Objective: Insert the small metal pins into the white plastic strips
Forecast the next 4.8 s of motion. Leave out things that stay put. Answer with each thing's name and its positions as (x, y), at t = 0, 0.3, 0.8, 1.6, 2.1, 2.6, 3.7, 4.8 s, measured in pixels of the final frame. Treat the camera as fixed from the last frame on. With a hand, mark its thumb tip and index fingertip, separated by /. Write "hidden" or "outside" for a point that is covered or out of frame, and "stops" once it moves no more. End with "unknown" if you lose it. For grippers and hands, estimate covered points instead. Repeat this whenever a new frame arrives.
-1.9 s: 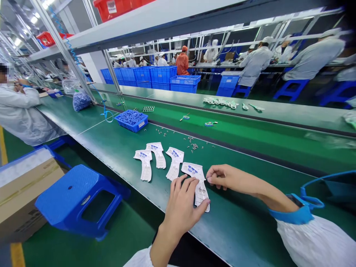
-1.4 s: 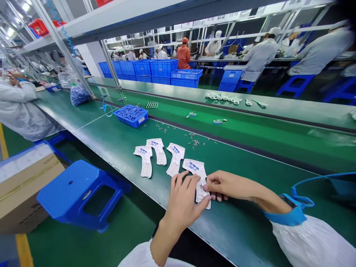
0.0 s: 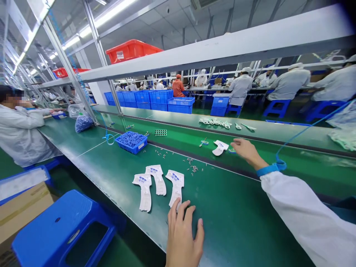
left hand: (195, 221)/(197, 209) (196, 223)/(199, 213) (191, 218)/(195, 212) (182, 208)/(178, 195) (180, 208)/(178, 199) (180, 208)/(179, 200) (180, 208)/(181, 205) (184, 211)/(182, 202)
right hand: (226, 144)/(225, 147) (212, 171)/(209, 170) (191, 212)/(191, 208) (185, 194)/(188, 201) (178, 192)/(181, 198) (180, 192)/(182, 192) (180, 201)/(178, 201) (187, 198)/(188, 201)

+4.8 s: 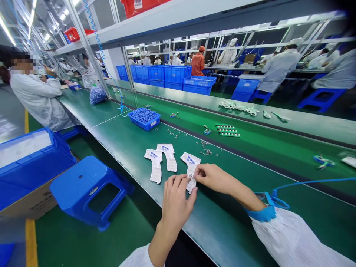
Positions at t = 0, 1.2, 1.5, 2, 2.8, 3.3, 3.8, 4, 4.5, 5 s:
white plastic shell with blue print: (191, 169) (180, 154) (200, 117) (266, 130) stops
white plastic shell with blue print: (169, 155) (169, 155) (169, 155) (168, 154) (202, 181) stops
left hand: (193, 188)/(192, 180) (191, 186)/(188, 171) (190, 186)/(190, 173) (179, 177)/(177, 164) (206, 193)/(211, 192) (210, 199)/(206, 183) (209, 202)/(204, 185) stops
right hand: (198, 177)/(197, 180) (189, 166)/(194, 166) (212, 130)/(212, 131) (223, 154)/(220, 154) (208, 188)/(210, 186) (207, 185)/(212, 193) (207, 185)/(211, 192) (206, 184)/(209, 190) (214, 161)/(211, 161) (214, 162)/(212, 164)

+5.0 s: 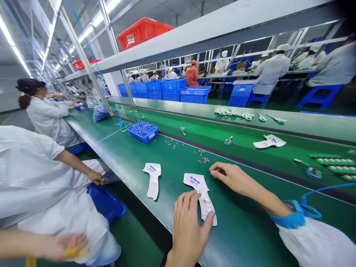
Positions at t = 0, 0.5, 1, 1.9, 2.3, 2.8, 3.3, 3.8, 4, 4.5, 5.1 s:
white plastic shell with blue print: (202, 193) (202, 192) (202, 193) (203, 193) (204, 192) (201, 190) (208, 148) (213, 133) stops
white plastic shell with blue print: (154, 178) (154, 178) (154, 178) (154, 178) (154, 178) (154, 178) (154, 178) (153, 176) (170, 182) (196, 190) (197, 192)
left hand: (207, 213)/(202, 196) (201, 206)/(202, 208) (206, 210)/(206, 206) (210, 214)/(206, 200) (211, 215)/(206, 200) (205, 209)/(203, 197) (204, 210)/(200, 191) (161, 192)/(162, 184) (174, 201)/(179, 197) (196, 200)/(200, 192) (195, 192)/(196, 184)
right hand: (211, 171)/(211, 174) (205, 203)/(205, 209) (210, 202)/(207, 206) (208, 199)/(213, 205) (207, 201)/(211, 196) (197, 197)/(206, 202) (205, 151)/(205, 153) (212, 165)/(209, 165) (208, 164)/(204, 161) (211, 170)/(208, 169) (200, 181)/(198, 183)

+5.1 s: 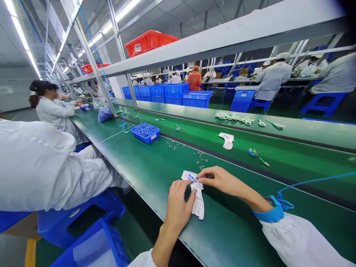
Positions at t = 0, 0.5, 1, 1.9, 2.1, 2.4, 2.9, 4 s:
left hand: (194, 190)/(195, 183) (190, 188)/(194, 187) (191, 188)/(193, 186) (187, 193)/(188, 183) (196, 203)/(198, 198) (198, 204)/(197, 197) (199, 206)/(198, 200) (178, 186)/(181, 186)
right hand: (198, 180)/(197, 182) (196, 185)/(194, 184) (193, 186)/(191, 184) (201, 192)/(196, 189) (203, 196)/(195, 193) (203, 192)/(193, 189) (204, 196)/(193, 192) (202, 182)/(200, 180)

